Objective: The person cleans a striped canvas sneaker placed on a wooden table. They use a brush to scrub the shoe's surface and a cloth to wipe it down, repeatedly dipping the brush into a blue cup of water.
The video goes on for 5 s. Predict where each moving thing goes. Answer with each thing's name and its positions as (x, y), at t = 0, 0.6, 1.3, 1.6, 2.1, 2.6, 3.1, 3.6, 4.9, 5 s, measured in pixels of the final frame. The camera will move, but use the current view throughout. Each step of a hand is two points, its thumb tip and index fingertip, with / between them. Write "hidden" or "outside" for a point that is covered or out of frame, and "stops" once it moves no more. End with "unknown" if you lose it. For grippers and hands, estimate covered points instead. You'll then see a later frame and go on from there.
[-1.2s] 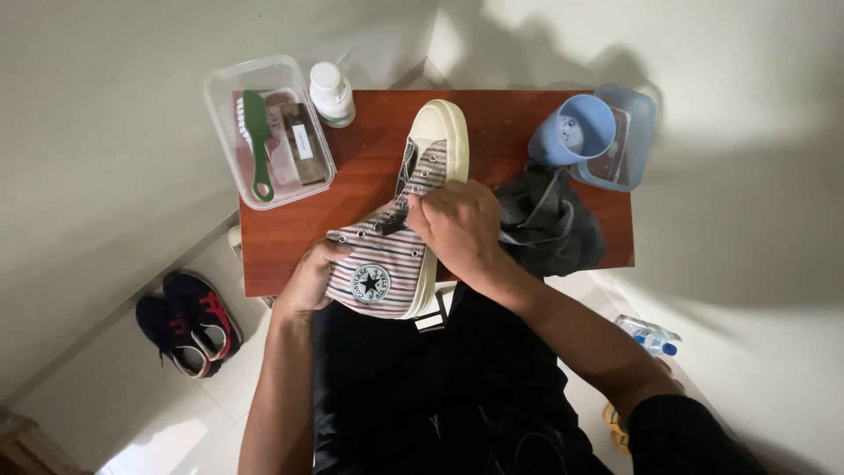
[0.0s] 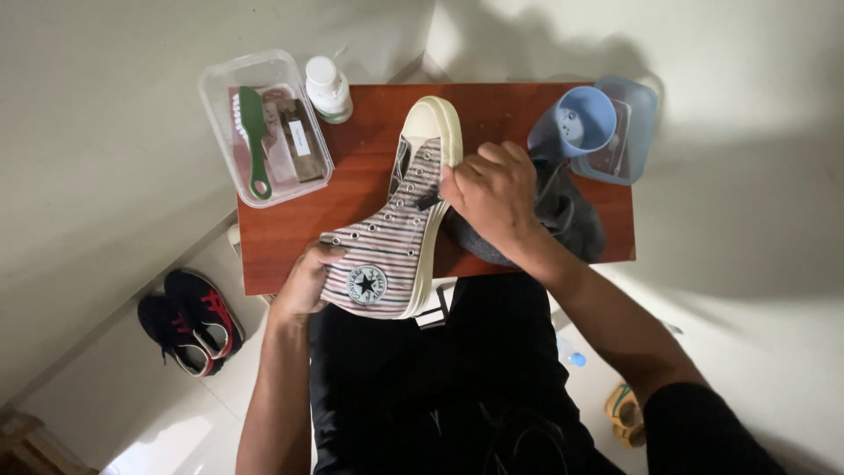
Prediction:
striped canvas high-top sneaker: (400, 224) (396, 226) (398, 224) (409, 218) (421, 214) (425, 196) (425, 196) (425, 196) (417, 222) (415, 222)
black toothbrush: (435, 197) (427, 195) (405, 206) (416, 200) (430, 190) (592, 144) (580, 117) (603, 117) (471, 154) (453, 173)
left hand: (343, 244)/(363, 248) (340, 244)/(363, 247) (345, 243)/(364, 239) (364, 245)/(365, 221) (397, 224)/(407, 215) (548, 198)/(535, 162) (576, 183)/(573, 158) (542, 168)/(532, 164) (425, 203)/(403, 209) (432, 209)/(405, 215)
right hand: (445, 169)/(468, 188) (438, 176)/(456, 193) (416, 182)/(441, 207) (422, 177)/(449, 204) (435, 181)/(459, 196) (607, 165)/(596, 140) (610, 140)/(599, 129) (632, 121)/(626, 126) (483, 136)/(513, 164) (455, 151)/(485, 176)

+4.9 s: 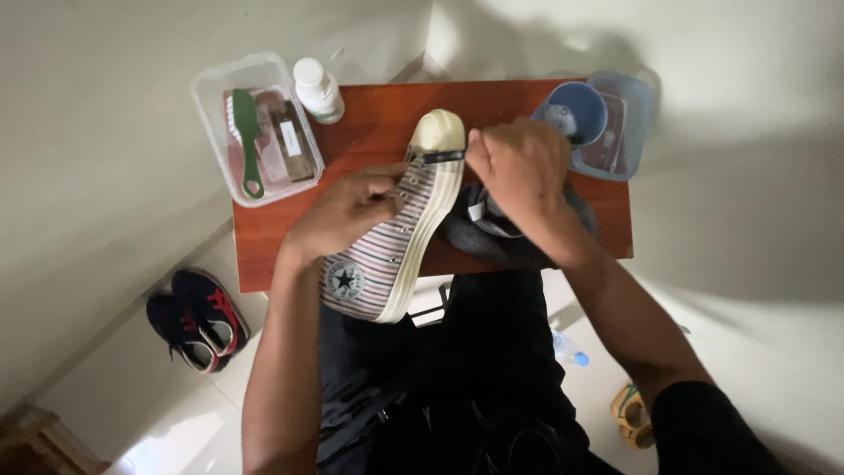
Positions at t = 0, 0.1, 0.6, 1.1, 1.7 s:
black toothbrush: (459, 156) (442, 174) (466, 121) (466, 131) (479, 112)
left hand: (408, 205)/(387, 212) (416, 211)/(389, 218) (397, 203)/(389, 222) (407, 213)/(380, 223) (395, 206)/(370, 215)
right hand: (470, 137)/(501, 165) (443, 153)/(474, 177) (445, 110)/(467, 142) (440, 130)/(465, 146) (451, 113)/(473, 144)

